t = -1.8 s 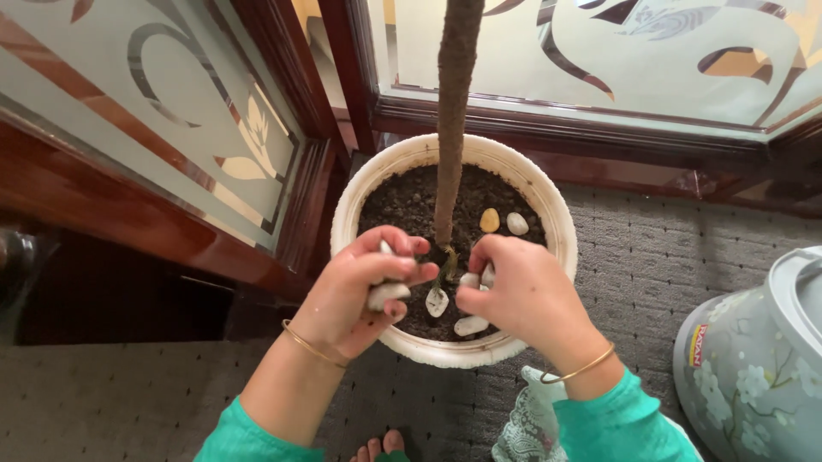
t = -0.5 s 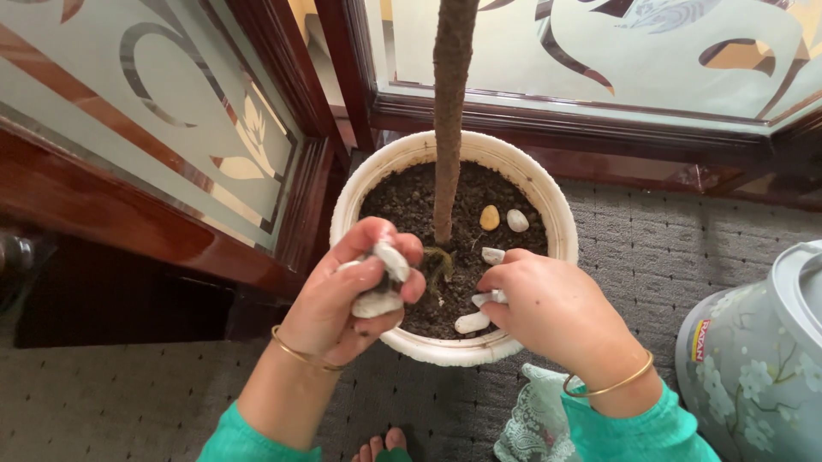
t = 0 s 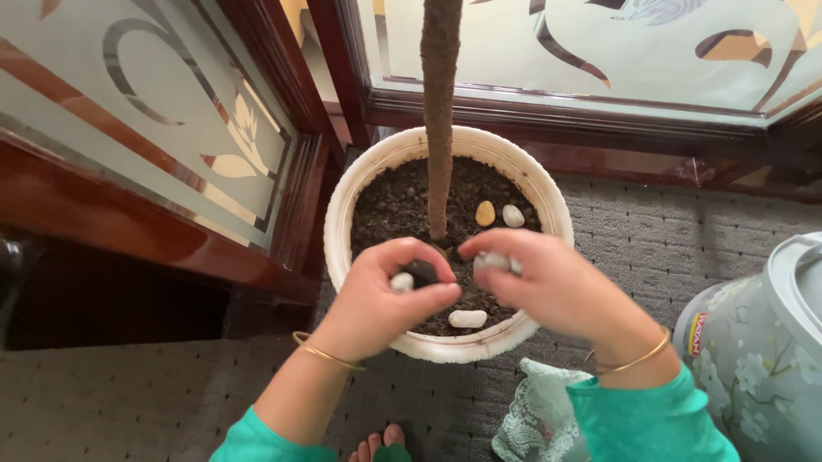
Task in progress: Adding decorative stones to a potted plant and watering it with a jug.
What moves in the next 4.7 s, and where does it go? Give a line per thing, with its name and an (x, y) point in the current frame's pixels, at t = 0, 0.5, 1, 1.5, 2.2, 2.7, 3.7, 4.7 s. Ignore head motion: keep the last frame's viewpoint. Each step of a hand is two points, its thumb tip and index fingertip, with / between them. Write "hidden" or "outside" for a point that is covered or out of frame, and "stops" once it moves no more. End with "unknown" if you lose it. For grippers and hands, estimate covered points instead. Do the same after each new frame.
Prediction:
handful of mixed pebbles: (411, 277) (419, 277) (427, 276) (434, 275) (433, 289) (439, 284) outside hidden
handful of white pebbles: (496, 263) (515, 242) (547, 236) (528, 248) (468, 266) (467, 275) hidden hidden
oblong white stone: (467, 318) (467, 318) (477, 308) (449, 248) hidden hidden hidden hidden
left hand: (452, 294)/(445, 282) (461, 320)/(455, 320) (469, 313)/(457, 315) (436, 251)/(447, 255) (398, 250)/(434, 230) (405, 254)/(433, 234) outside outside
right hand: (478, 282)/(473, 261) (496, 248)/(481, 235) (545, 206)/(531, 191) (537, 202)/(526, 212) (521, 259)/(485, 223) (525, 251)/(485, 224) outside outside

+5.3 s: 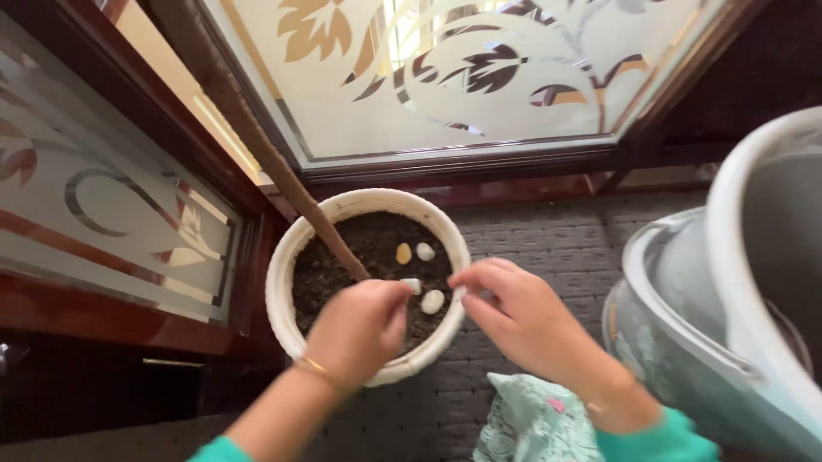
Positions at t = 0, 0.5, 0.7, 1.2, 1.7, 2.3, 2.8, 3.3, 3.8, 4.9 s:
yellow pebble: (403, 253) hidden hidden hidden (382, 323) (378, 320) (374, 320) stops
small round white pebble: (425, 252) hidden hidden hidden (387, 308) (391, 307) (386, 308) (387, 312) (382, 311) (377, 312)
angular white stone: (410, 286) (414, 284) (416, 284) (421, 282) hidden hidden hidden hidden hidden (436, 258)
oval white pebble: (433, 302) (432, 303) (432, 304) (431, 305) (434, 306) (456, 298) hidden hidden hidden (456, 264)
dark gray pebble: hidden hidden hidden hidden hidden (426, 298) (391, 295) (393, 295) (388, 299) (387, 299)
left hand: (409, 313)/(413, 303) (418, 284)/(409, 247) (416, 289)/(407, 244) (406, 293)/(401, 280) (380, 283)/(390, 289) (360, 276)/(404, 278) (359, 278)/(401, 277) (377, 293)/(401, 275) (372, 290)/(397, 277) (360, 281)/(382, 288)
right hand: (467, 298)/(457, 283) (423, 278)/(419, 245) (423, 278)/(416, 243) (422, 282)/(416, 272) (431, 296)/(434, 283) (429, 303)/(436, 293) (432, 274)/(421, 264) (410, 279)/(406, 259) (416, 272)/(412, 259) (426, 266)/(421, 248)

